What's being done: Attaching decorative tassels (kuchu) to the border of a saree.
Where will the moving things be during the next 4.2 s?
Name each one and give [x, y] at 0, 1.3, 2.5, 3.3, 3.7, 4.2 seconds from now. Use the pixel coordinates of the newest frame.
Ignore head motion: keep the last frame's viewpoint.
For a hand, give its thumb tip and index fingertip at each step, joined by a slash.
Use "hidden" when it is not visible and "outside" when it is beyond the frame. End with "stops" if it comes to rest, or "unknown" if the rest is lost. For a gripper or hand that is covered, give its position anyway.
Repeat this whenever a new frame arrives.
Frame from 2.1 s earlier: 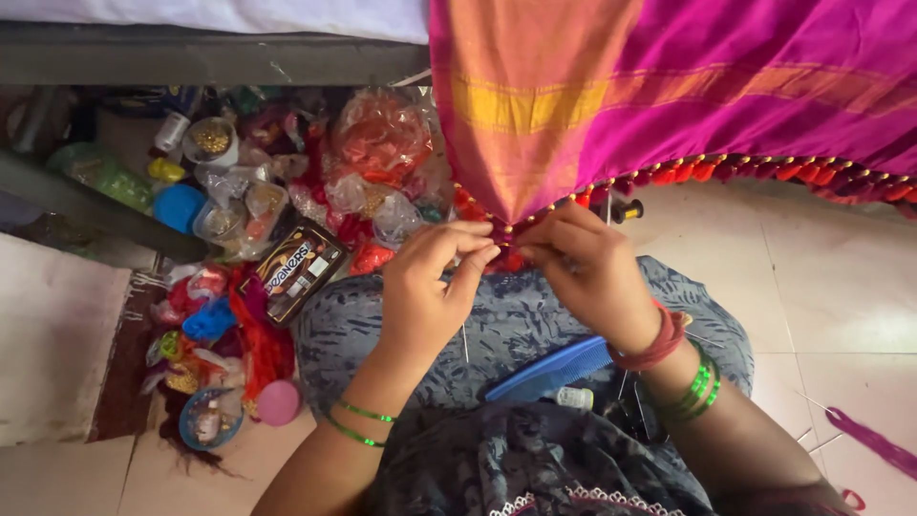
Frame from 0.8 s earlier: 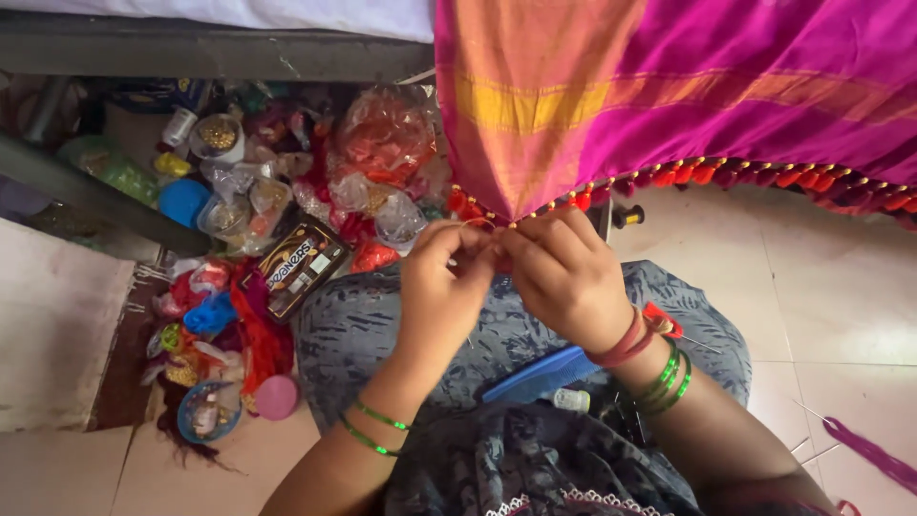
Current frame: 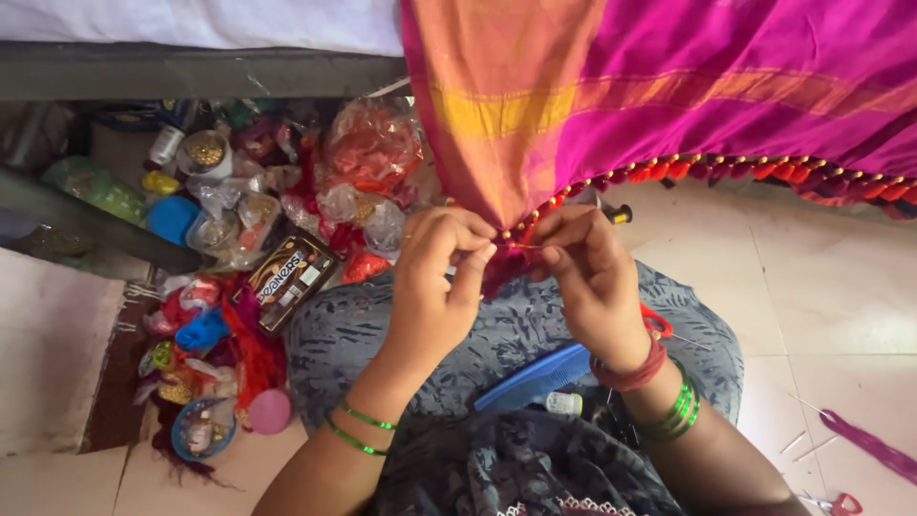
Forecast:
magenta and orange saree: [623, 89] [577, 151] [520, 119] [596, 95] stops
magenta thread bundle with needle: [497, 269] [465, 222] [447, 221] [485, 214] [465, 223] [475, 236]
large black-handled scissors: [613, 409] [613, 409] [542, 323] [625, 301] [562, 267] [525, 252]
left hand: [491, 244]/[484, 248] [469, 235]/[459, 233] [425, 231]/[423, 234] [476, 209]/[487, 207] [470, 230]/[481, 228] [474, 233]/[481, 228]
right hand: [547, 248]/[549, 241] [626, 443]/[633, 426] [578, 387]/[594, 382] [639, 366]/[670, 333] [586, 320]/[621, 286] [557, 313]/[591, 265]

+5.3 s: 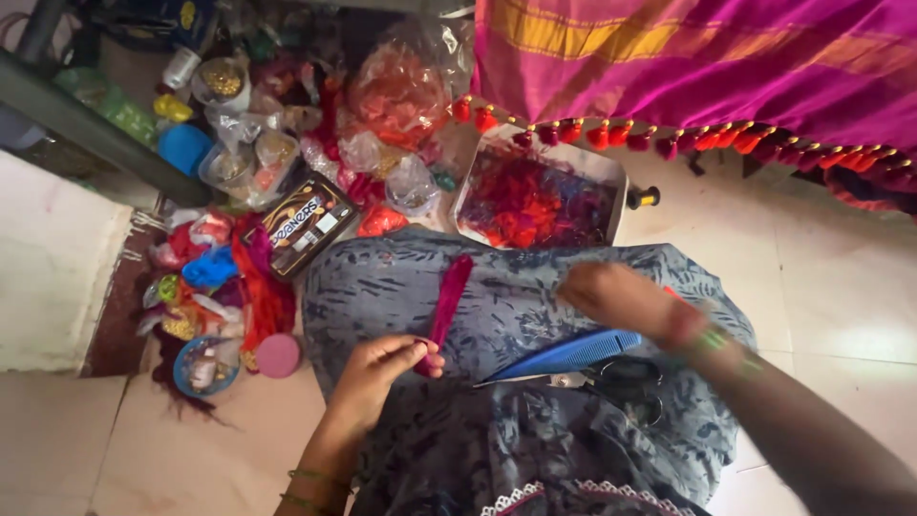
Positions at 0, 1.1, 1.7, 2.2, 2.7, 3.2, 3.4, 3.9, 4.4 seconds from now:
magenta and orange saree: [685, 60] [685, 60] [685, 60] [685, 60] [738, 45] [732, 60] [720, 58] [706, 57] [725, 83]
magenta thread bundle with needle: [447, 308] [661, 273] [765, 307] [658, 325] [704, 354] [744, 379] [729, 380] [684, 370] [584, 270]
left hand: [420, 349]/[434, 350] [582, 288]/[586, 231] [465, 283]/[459, 262] [600, 362]/[594, 355] [487, 134]/[468, 111] [444, 131]/[505, 147] [443, 130]/[496, 137] [487, 158]/[483, 159] [596, 306]/[591, 267]
right hand: [564, 302]/[559, 296] [629, 262]/[629, 245] outside/[911, 284] [844, 265]/[830, 258] unknown

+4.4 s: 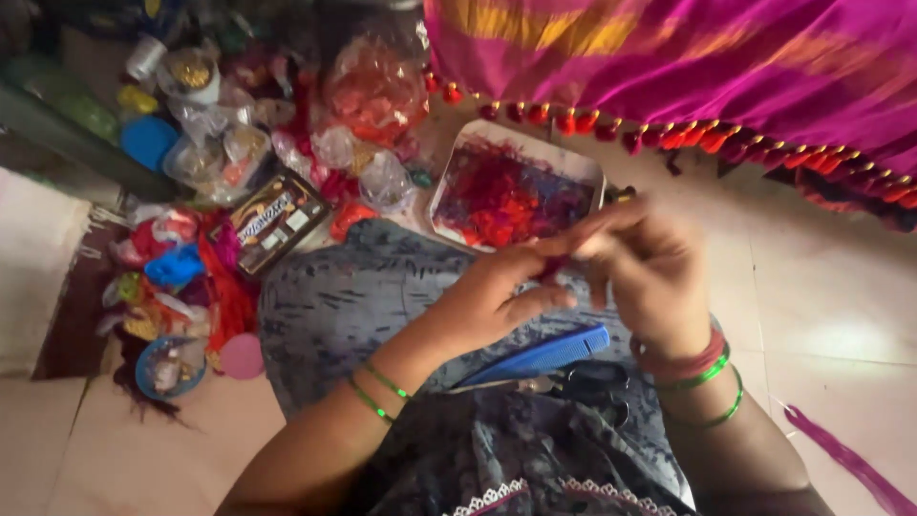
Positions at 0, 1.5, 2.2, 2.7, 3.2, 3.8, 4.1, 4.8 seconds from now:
magenta thread bundle with needle: [556, 262] [267, 203] [671, 290] [712, 355] [700, 353] [685, 364] stops
blue comb: [539, 355] [501, 329] [659, 336] [794, 352] [797, 380] [714, 355] [734, 353] [785, 372]
left hand: [567, 297]/[563, 259] [231, 183]/[216, 174] [671, 307]/[689, 295] [646, 337]/[649, 340] [636, 347]/[634, 349] [628, 345]/[621, 347] [625, 330]/[619, 332] [613, 336]/[608, 339]
right hand: [598, 233]/[597, 230] [578, 327]/[567, 317] [688, 381]/[681, 367] [763, 411]/[770, 406] [765, 402]/[762, 406] [724, 418]/[731, 407] [727, 412]/[737, 411] [750, 429]/[759, 421]

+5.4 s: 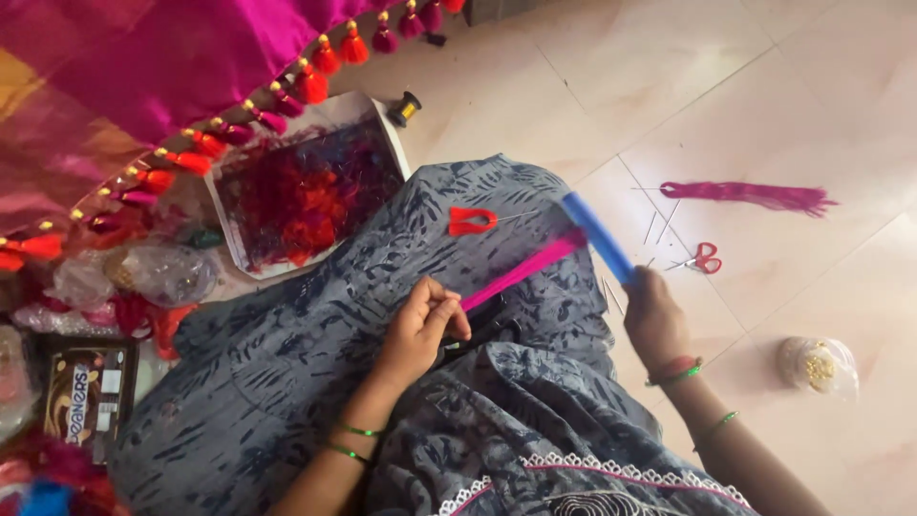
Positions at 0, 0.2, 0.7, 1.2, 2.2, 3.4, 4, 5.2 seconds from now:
magenta and orange saree: [143, 79] [143, 79] [143, 79] [143, 79] [143, 79] [102, 91] [104, 105] outside
magenta thread bundle with needle: [524, 268] [512, 273] [502, 277] [411, 297] [422, 225] [220, 387] [216, 388] [131, 396]
blue comb: [599, 239] [575, 238] [583, 257] [519, 233] outside stops
left hand: [453, 302]/[455, 305] [456, 302]/[456, 307] [430, 300]/[431, 303] [330, 299]/[328, 306] [284, 356]/[277, 358] [198, 356]/[188, 341] [205, 370]/[200, 357] [59, 414]/[66, 404]
right hand: [625, 291]/[626, 281] [613, 288]/[619, 278] [619, 299]/[622, 286] [572, 286]/[571, 263] [595, 59]/[551, 87] [244, 327]/[182, 339] [249, 318]/[190, 331] [165, 337]/[128, 329]

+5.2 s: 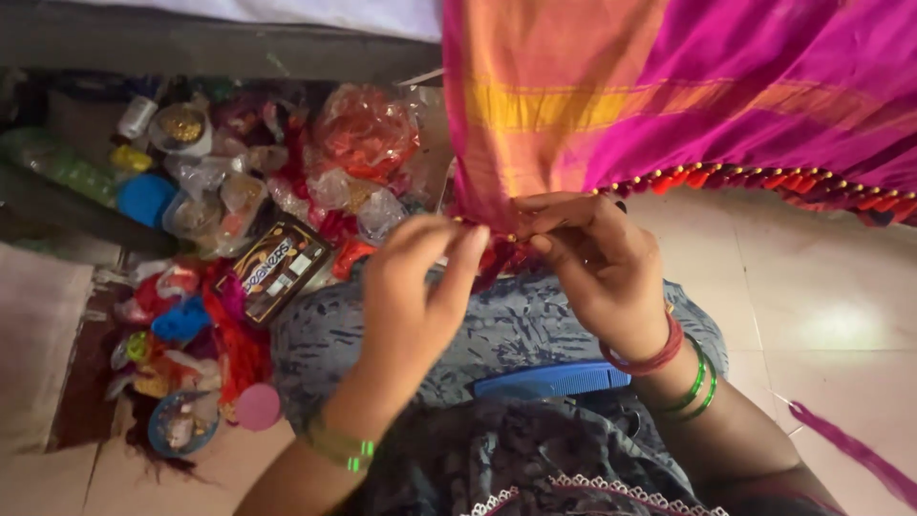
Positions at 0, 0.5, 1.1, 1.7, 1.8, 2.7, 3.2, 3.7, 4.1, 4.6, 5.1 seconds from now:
magenta and orange saree: [659, 95] [659, 93] [650, 79] [650, 104] [651, 101] [653, 79] [646, 96] [637, 107] [642, 98] [645, 104] [650, 104]
magenta thread bundle with needle: [497, 258] [511, 280] [557, 202] [630, 183] [638, 210] [492, 258] [495, 274] [463, 274] [479, 267] [483, 270] [459, 300]
blue comb: [553, 381] [553, 381] [553, 381] [553, 381] [553, 381] [553, 381] [553, 381] [520, 396] [624, 295] [625, 299] [615, 289]
left hand: [484, 242]/[474, 239] [513, 235]/[536, 250] [512, 244]/[520, 266] [488, 255]/[500, 255] [491, 261]/[498, 251] [487, 256]/[496, 255] [499, 241]/[508, 254] [488, 230]/[500, 236] [490, 235]/[500, 242] [493, 238]/[505, 254] [495, 241]/[505, 253]
right hand: [540, 238]/[539, 220] [551, 241]/[552, 231] [659, 112]/[673, 115] [898, 94]/[870, 98] [903, 159]/[871, 165] [501, 238]/[488, 239] [503, 274]/[487, 276] [549, 392]/[536, 366] [559, 301]/[527, 294] [552, 300]/[520, 298] [560, 288]/[525, 280]

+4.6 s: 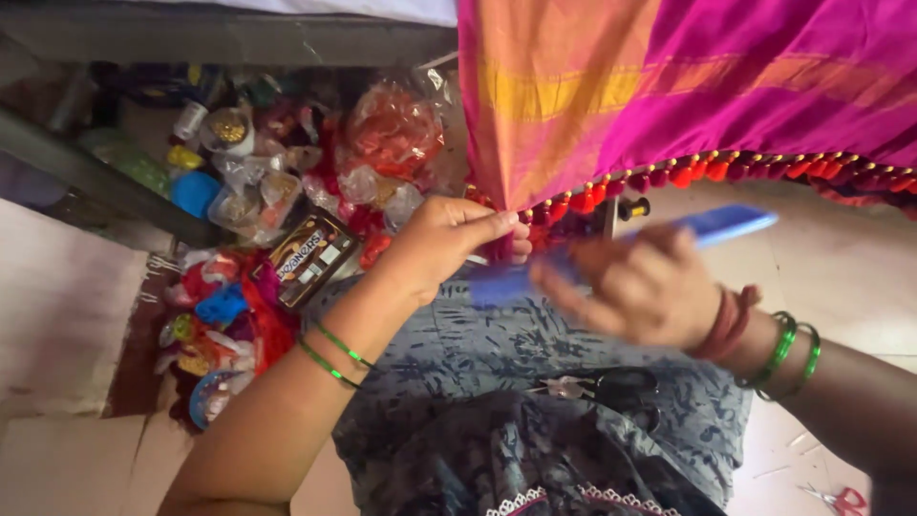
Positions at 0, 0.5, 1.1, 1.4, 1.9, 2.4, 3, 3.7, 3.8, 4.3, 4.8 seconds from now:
magenta and orange saree: [666, 80] [672, 81] [660, 83] [668, 82] [672, 81] [673, 68] [688, 48] [697, 45] [701, 38] [692, 40] [658, 67]
magenta thread bundle with needle: [499, 251] [474, 280] [496, 266] [501, 268] [503, 249] [519, 246] [519, 229] [508, 233] [509, 234] [506, 237] [499, 242]
blue comb: [623, 255] [617, 251] [629, 250] [610, 284] [501, 355] stops
thin gold thread strand: hidden hidden hidden hidden hidden hidden hidden hidden hidden [789, 72] [514, 251]
left hand: [509, 219]/[521, 235] [511, 222]/[522, 235] [508, 223]/[519, 238] [507, 225]/[519, 238] [499, 263]/[515, 266] [516, 227]/[526, 229] [497, 217]/[500, 212] [505, 234]/[512, 236] [505, 238]/[508, 234] [504, 236]/[503, 236] [491, 226]/[504, 224]
right hand: [566, 279]/[532, 274] [574, 269]/[538, 258] [568, 276]/[533, 279] [563, 311]/[532, 308] [520, 245]/[508, 238] [514, 259]/[508, 256] [519, 236]/[505, 249] outside outside [782, 94]/[752, 79] [527, 264]/[519, 260]

